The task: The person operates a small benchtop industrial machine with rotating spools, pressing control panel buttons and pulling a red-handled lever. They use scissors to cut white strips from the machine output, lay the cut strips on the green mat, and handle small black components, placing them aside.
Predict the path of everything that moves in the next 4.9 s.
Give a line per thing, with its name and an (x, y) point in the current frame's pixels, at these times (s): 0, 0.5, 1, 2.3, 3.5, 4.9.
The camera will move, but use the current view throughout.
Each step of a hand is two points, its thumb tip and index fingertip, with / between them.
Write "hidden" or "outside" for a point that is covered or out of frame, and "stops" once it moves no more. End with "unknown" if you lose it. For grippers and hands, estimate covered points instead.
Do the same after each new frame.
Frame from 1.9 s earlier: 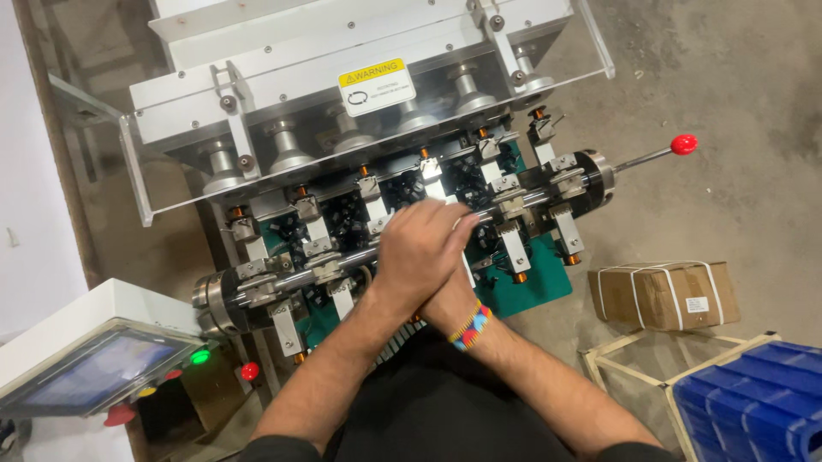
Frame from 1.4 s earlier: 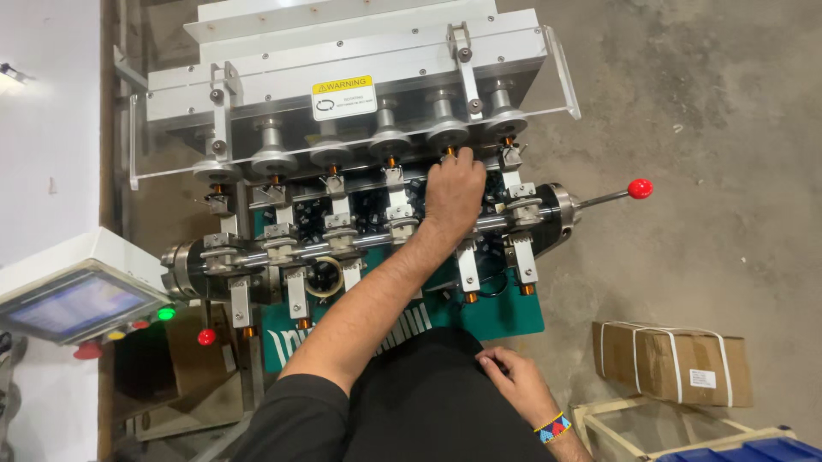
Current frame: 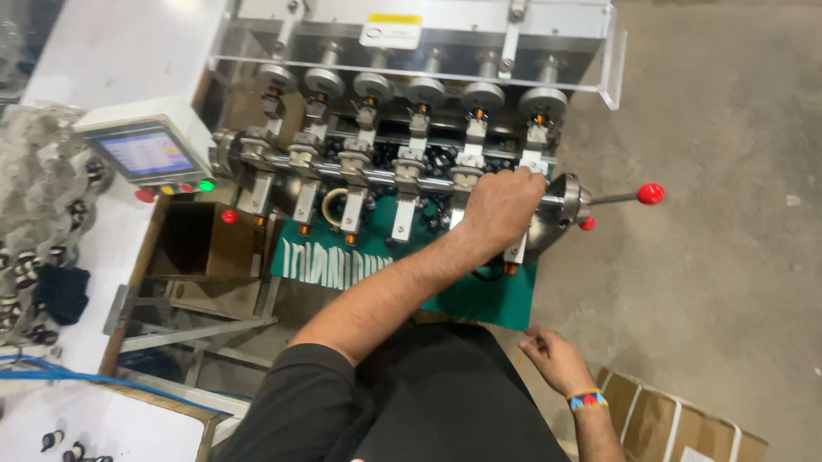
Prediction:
black-handled scissors: (485, 272) (485, 272) (485, 272) (485, 272) (485, 272) (500, 228)
copper-wound black bobbin: (511, 268) (511, 268) (510, 289) (357, 305) (413, 305) (380, 315)
left hand: (525, 199)/(531, 194) (468, 271)/(458, 271) (459, 285)/(451, 274) (363, 327)/(383, 305) (417, 319)/(427, 300) (386, 326)/(387, 311)
right hand: (522, 343)/(530, 331) (527, 300)/(525, 291) (523, 287)/(510, 300) (412, 311)/(401, 342) (440, 295)/(441, 298) (484, 244)/(491, 227)

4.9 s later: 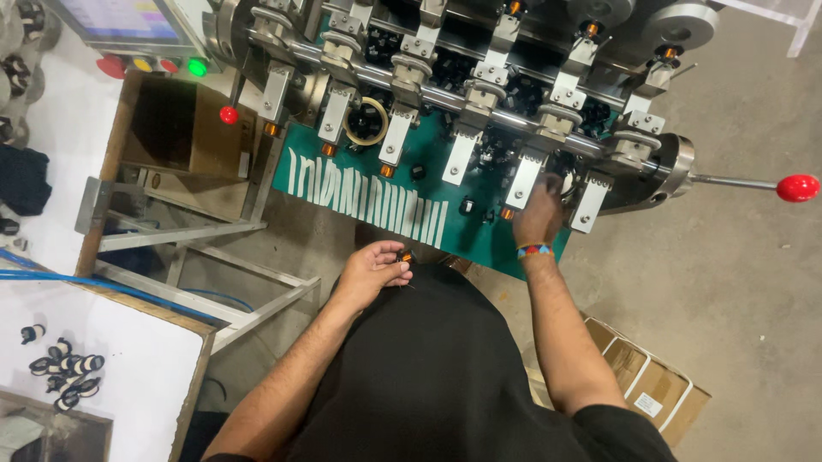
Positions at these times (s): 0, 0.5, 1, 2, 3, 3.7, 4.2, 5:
copper-wound black bobbin: (405, 258) (382, 255) (357, 242) (353, 227) (382, 222) (360, 208) (363, 208) (391, 224)
left hand: (403, 264)/(403, 246) (380, 262)/(379, 245) (354, 250)/(355, 233) (348, 236)/(354, 218) (377, 231)/(378, 211) (355, 217)/(361, 198) (359, 217)/(363, 198) (385, 233)/(386, 214)
right hand: (523, 188)/(536, 171) (464, 209)/(479, 185) (471, 180)/(494, 169) (454, 207)/(451, 192) (436, 3)/(462, 28) (470, 34)/(466, 34) (532, 55)/(539, 54) (600, 100)/(629, 81)

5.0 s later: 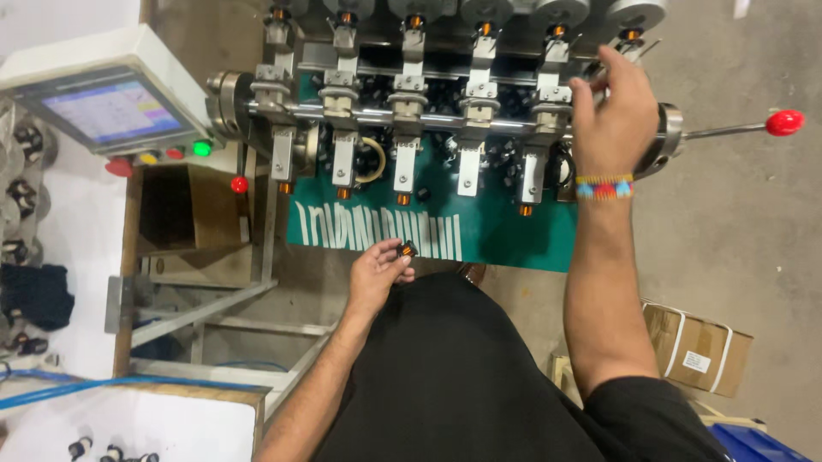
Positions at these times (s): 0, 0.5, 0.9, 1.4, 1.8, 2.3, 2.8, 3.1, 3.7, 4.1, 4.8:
copper-wound black bobbin: (407, 250) (395, 253) (394, 242) (391, 241) (388, 240) (371, 255) (379, 263) (401, 256) (442, 260) (479, 247) (524, 231)
white tape strip: (441, 236) (441, 236) (439, 241) (418, 280) (401, 255) (365, 258) (377, 263) (401, 256) (442, 260) (479, 247) (524, 232)
left hand: (404, 260)/(399, 242) (391, 261)/(387, 243) (392, 251)/(388, 232) (408, 266)/(424, 240) (387, 250)/(393, 229) (349, 254)/(367, 245) (366, 264)/(382, 251) (388, 269)/(402, 239) (440, 274)/(445, 253) (483, 254)/(478, 257) (528, 198)/(508, 193)
right hand: (580, 92)/(602, 69) (444, 226)/(447, 210) (436, 235)/(436, 234) (424, 255)/(429, 236) (403, 279)/(401, 279) (378, 254)/(375, 248) (402, 247)/(409, 225) (410, 259)/(412, 246) (452, 256)/(454, 251) (491, 263)/(489, 246) (526, 232)/(531, 224)

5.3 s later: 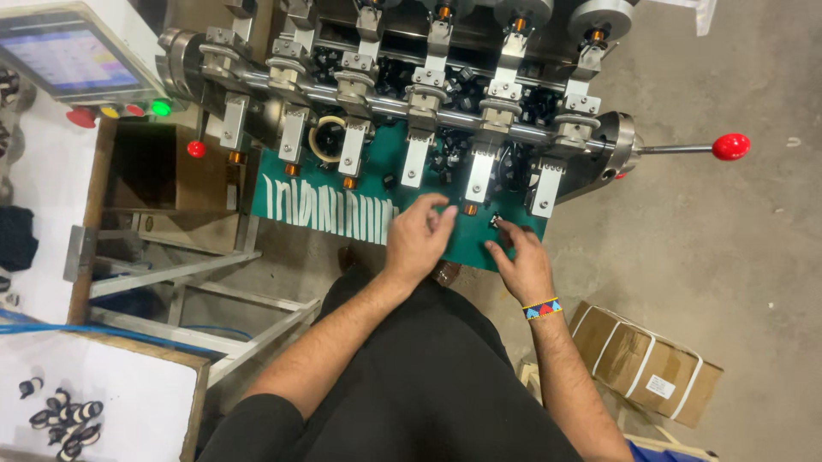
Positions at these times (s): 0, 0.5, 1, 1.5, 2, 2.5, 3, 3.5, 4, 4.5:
copper-wound black bobbin: (471, 208) (471, 208) (471, 208) (471, 208) (472, 216) (312, 256) (305, 234) (343, 195) (407, 279) (414, 251)
left hand: (454, 209)/(444, 199) (424, 210)/(423, 207) (490, 207)/(491, 206) (464, 220)/(461, 224) (387, 239)/(394, 223) (328, 270)/(351, 248) (331, 255)/(348, 231) (351, 204)/(362, 187) (398, 279)/(412, 261) (413, 262)/(418, 239)
right hand: (489, 245)/(500, 221) (488, 251)/(492, 235) (477, 263)/(479, 248) (487, 219)/(479, 207) (494, 204)/(477, 218) (374, 242)/(361, 279) (374, 244)/(371, 253) (387, 275)/(378, 273) (453, 235)/(444, 246) (434, 251)/(436, 255)

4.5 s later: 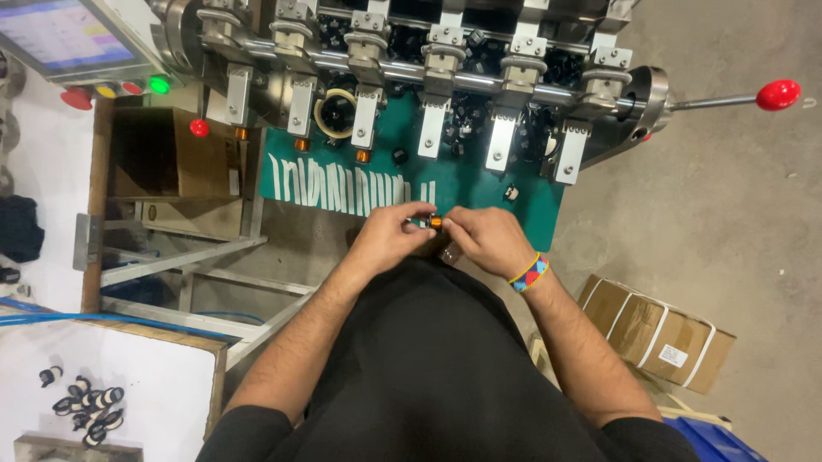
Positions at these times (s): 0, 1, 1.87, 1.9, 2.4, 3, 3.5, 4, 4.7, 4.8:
copper-wound black bobbin: (434, 223) (346, 223) (344, 228) (344, 228) (343, 231) (380, 226) (433, 227) (490, 200) (482, 193) (482, 193)
copper-wound black bobbin: (363, 155) (363, 155) (363, 155) (363, 155) (363, 155) (363, 155) (363, 155) (363, 156) (363, 158) (351, 184)
white tape strip: (423, 193) (422, 208) (341, 247) (342, 245) (335, 233) (380, 226) (433, 227) (490, 200) (482, 193) (482, 193)
left hand: (429, 237)/(433, 213) (345, 233)/(348, 212) (348, 235)/(357, 210) (348, 234)/(356, 210) (334, 225)/(357, 227) (375, 239)/(392, 199) (434, 227)/(438, 224) (378, 126)/(367, 105) (378, 197)/(380, 200) (343, 197)/(348, 177)
right hand: (452, 224)/(453, 229) (426, 186)/(428, 181) (365, 239)/(383, 216) (364, 243)/(388, 219) (357, 227)/(357, 220) (400, 225)/(402, 226) (438, 248)/(437, 218) (485, 205)/(496, 194) (387, 151)/(378, 167) (391, 180)/(378, 203)

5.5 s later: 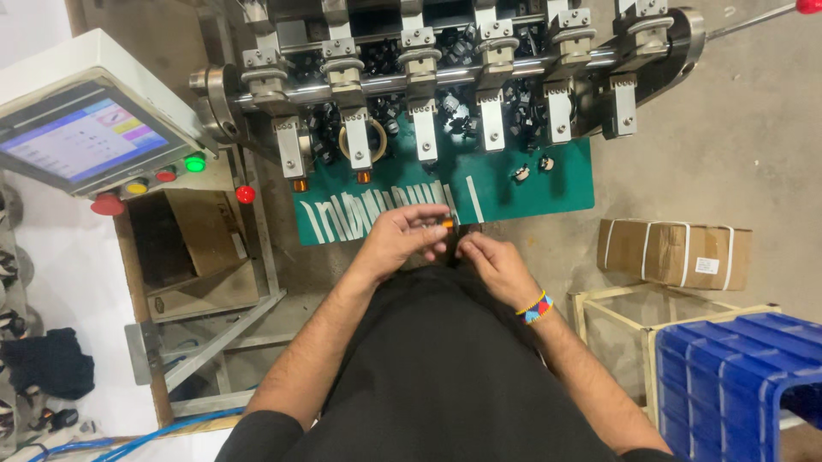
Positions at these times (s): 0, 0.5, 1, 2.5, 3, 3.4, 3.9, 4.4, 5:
copper-wound black bobbin: (446, 225) (482, 197) (424, 232) (411, 251) (463, 241) (515, 234) (528, 209) (524, 175) (524, 175)
copper-wound black bobbin: (363, 177) (363, 177) (363, 177) (363, 177) (363, 177) (363, 177) (363, 177) (359, 171) (408, 249)
white tape strip: (451, 200) (451, 200) (451, 200) (416, 250) (464, 241) (510, 234) (525, 208) (524, 175) (524, 175)
left hand: (438, 231)/(446, 212) (468, 211)/(463, 192) (423, 247)/(409, 228) (407, 263)/(413, 243) (454, 259)/(456, 201) (496, 234)/(490, 222) (416, 176)/(402, 185) (367, 172)/(371, 173) (386, 274)/(389, 241)
right hand: (465, 245)/(461, 253) (469, 236)/(468, 239) (435, 185)/(431, 179) (433, 244)/(429, 221) (465, 232)/(467, 232) (510, 235)/(504, 223) (516, 208)/(523, 199) (424, 196)/(420, 185) (414, 229)/(424, 266)

